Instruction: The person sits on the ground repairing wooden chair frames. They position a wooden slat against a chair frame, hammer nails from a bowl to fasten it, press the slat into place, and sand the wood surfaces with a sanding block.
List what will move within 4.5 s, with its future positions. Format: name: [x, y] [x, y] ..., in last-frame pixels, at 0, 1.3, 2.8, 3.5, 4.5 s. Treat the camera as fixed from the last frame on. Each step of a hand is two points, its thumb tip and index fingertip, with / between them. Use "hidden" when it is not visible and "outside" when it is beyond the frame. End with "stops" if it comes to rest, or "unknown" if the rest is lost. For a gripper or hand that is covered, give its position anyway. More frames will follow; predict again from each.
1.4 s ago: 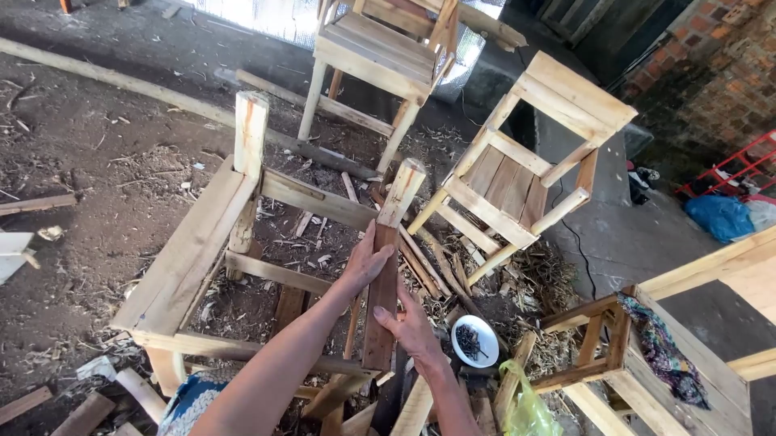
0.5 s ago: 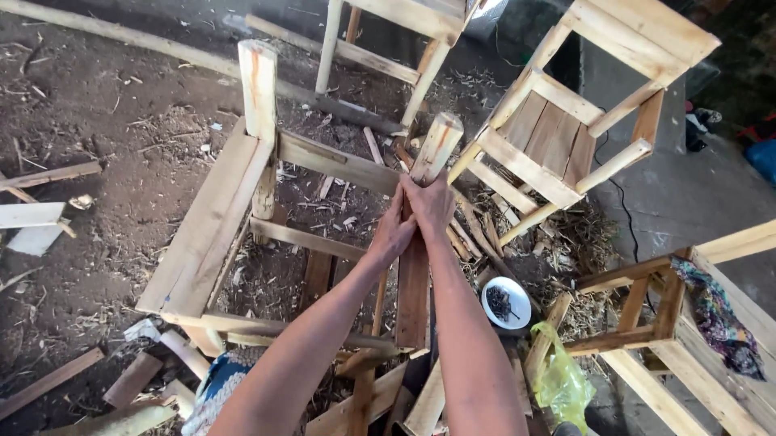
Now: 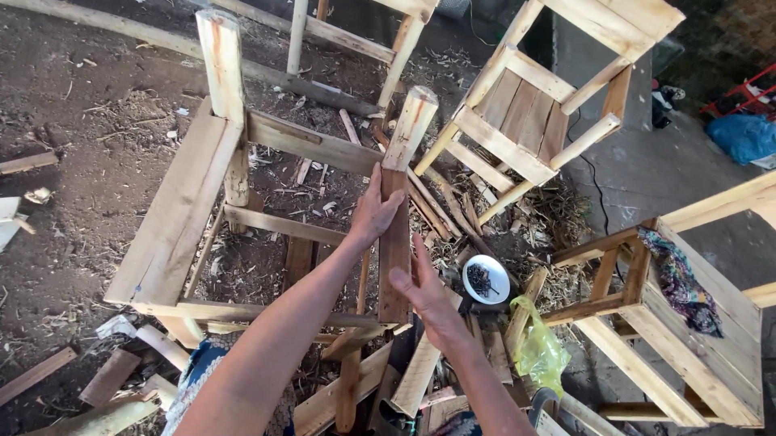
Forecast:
reddish-brown wooden slat: [394, 246] [400, 243] [512, 256] [468, 269] [476, 343]
left hand: [405, 194]/[381, 163] [402, 187]/[380, 164] [502, 269]/[508, 177] [482, 276]/[506, 268] [489, 395]/[502, 329]
right hand: [384, 271]/[413, 238] [405, 277]/[418, 235] [553, 336]/[568, 304] [538, 365]/[539, 322] [598, 385]/[581, 326]

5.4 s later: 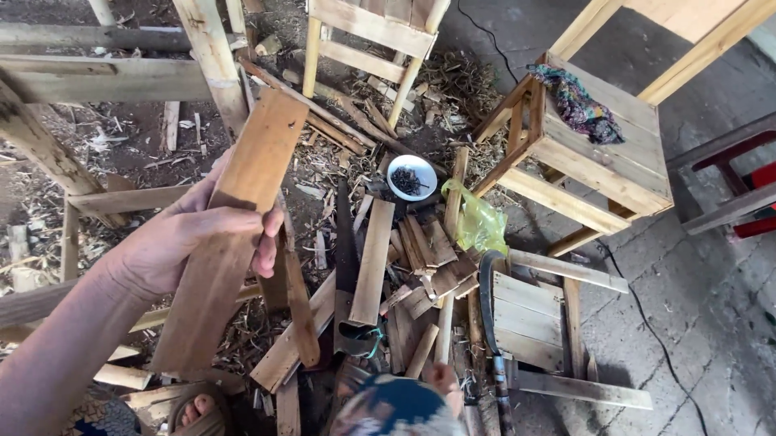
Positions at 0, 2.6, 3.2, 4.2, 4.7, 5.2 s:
reddish-brown wooden slat: [233, 233] [265, 289] [283, 269] [305, 273] [295, 280] [306, 274]
claw hammer with black and orange handle: hidden [655, 301] [492, 145] [477, 167] [446, 177] [477, 187]
left hand: [258, 219]/[280, 140] [297, 278]/[342, 210] [310, 249]/[313, 177] [324, 248]/[332, 191] [308, 253]/[307, 182] [321, 254]/[323, 193]
right hand: [439, 364]/[440, 354] [606, 272]/[588, 309] [441, 147]/[428, 205] [440, 150]/[428, 193] [430, 156]/[430, 197] [445, 163]/[429, 213]

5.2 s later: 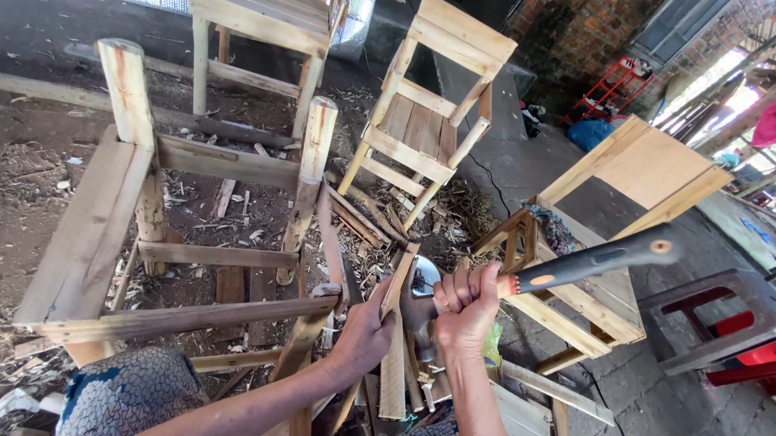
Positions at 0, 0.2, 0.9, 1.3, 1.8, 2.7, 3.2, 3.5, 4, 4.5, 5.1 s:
reddish-brown wooden slat: [376, 333] [373, 340] [345, 354] [348, 360] [346, 354] [353, 356] [354, 336] [363, 315] [336, 293] [340, 199] [321, 237]
claw hammer with black and orange handle: [519, 282] [529, 286] [506, 286] [509, 274] [530, 285] [513, 277] [559, 288] [496, 277] [474, 290] [435, 266] [428, 280]
left hand: [389, 319]/[399, 271] [396, 326]/[413, 286] [390, 330]/[385, 331] [387, 342]/[384, 344] [390, 331]/[393, 326] [385, 338]/[396, 326] [380, 330]/[402, 316] [374, 310]/[413, 280] [358, 281]/[383, 261] [294, 205]/[287, 205] [313, 224]/[313, 224]
right hand: [497, 263]/[481, 296] [500, 266]/[487, 299] [465, 280]/[478, 309] [489, 260]/[485, 292] [504, 271]/[496, 306] [486, 257]/[479, 298] [537, 268]/[510, 290] [469, 278]/[450, 274] [429, 290]/[437, 281] [397, 273]/[400, 274] [402, 277]/[390, 277]

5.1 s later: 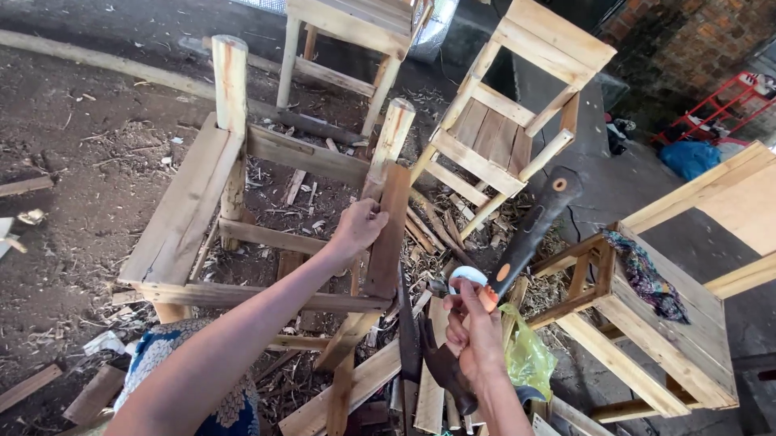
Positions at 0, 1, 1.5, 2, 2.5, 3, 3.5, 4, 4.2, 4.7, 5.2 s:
claw hammer with black and orange handle: [493, 291] [507, 303] [507, 306] [478, 334] [507, 330] [478, 365] [486, 361] [489, 337] [484, 332] [466, 327] [476, 320]
left hand: [383, 218]/[382, 218] [377, 225]/[376, 227] [377, 225]/[375, 226] [378, 230]/[375, 227] [378, 230]/[375, 227] [390, 260]/[388, 256] [387, 258]/[385, 248] stops
right hand: [467, 284]/[454, 282] [477, 295]/[464, 294] [478, 296]/[464, 296] [445, 325]/[441, 350] [504, 323]/[473, 320] [474, 345]/[470, 314] [472, 347]/[485, 303] [483, 332]/[469, 319] [480, 331]/[477, 330] [455, 322]/[454, 312] [465, 318]/[465, 309]

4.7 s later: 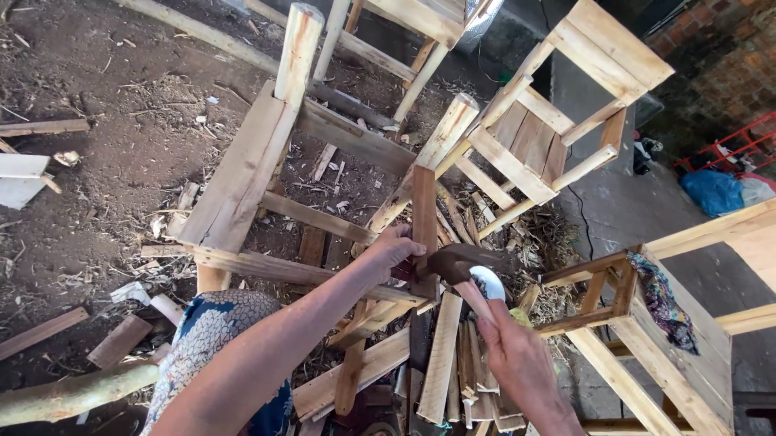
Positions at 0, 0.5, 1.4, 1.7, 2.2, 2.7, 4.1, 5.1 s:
claw hammer with black and orange handle: [495, 327] [509, 323] [495, 330] [497, 336] [514, 340] [522, 355] [502, 379] [486, 378]
left hand: [422, 249]/[425, 239] [422, 251]/[424, 238] [420, 250]/[420, 241] [421, 251]/[423, 239] [426, 235]/[423, 216] [439, 230]/[412, 204] [423, 242]/[409, 213] [420, 196]/[407, 159]
right hand: [485, 321]/[484, 311] [499, 319]/[499, 310] [486, 330]/[489, 322] [492, 333]/[493, 327] [508, 343]/[513, 339] [517, 355]/[517, 348] [501, 374]/[501, 377] [486, 381]/[487, 376]

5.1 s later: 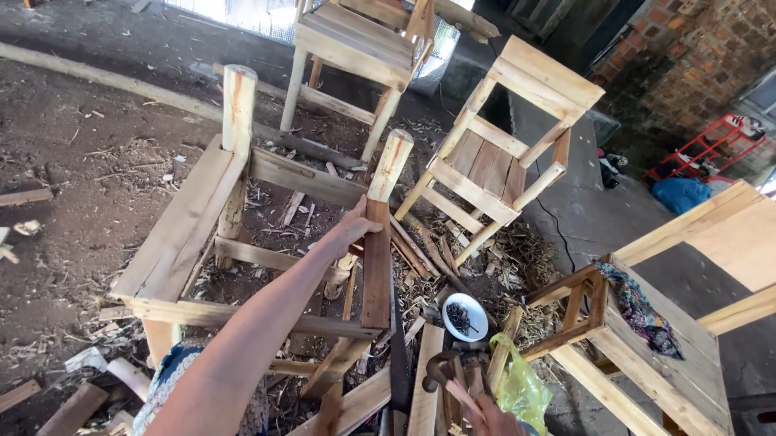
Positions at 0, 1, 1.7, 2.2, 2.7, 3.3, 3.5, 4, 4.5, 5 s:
reddish-brown wooden slat: [377, 264] [386, 254] [392, 258] [386, 256] [388, 261] [381, 267] [383, 266] [377, 262] [382, 261] [386, 259]
claw hammer with black and orange handle: [473, 408] [497, 424] [482, 422] hidden hidden hidden hidden hidden outside outside
unfinished wooden chair frame: [264, 248] [284, 252] [289, 254] [281, 248] [275, 250] [269, 247] stops
left hand: [378, 227]/[364, 194] [391, 267]/[357, 232] [396, 321]/[407, 282] [393, 322]/[405, 282] [379, 233]/[368, 221] [366, 180]/[371, 198] [378, 187]/[377, 200] [395, 225]/[367, 189] [386, 221]/[368, 217] [364, 276]/[345, 286]
right hand: [473, 411]/[474, 406] [492, 413]/[501, 430] [482, 423]/[491, 427] unknown

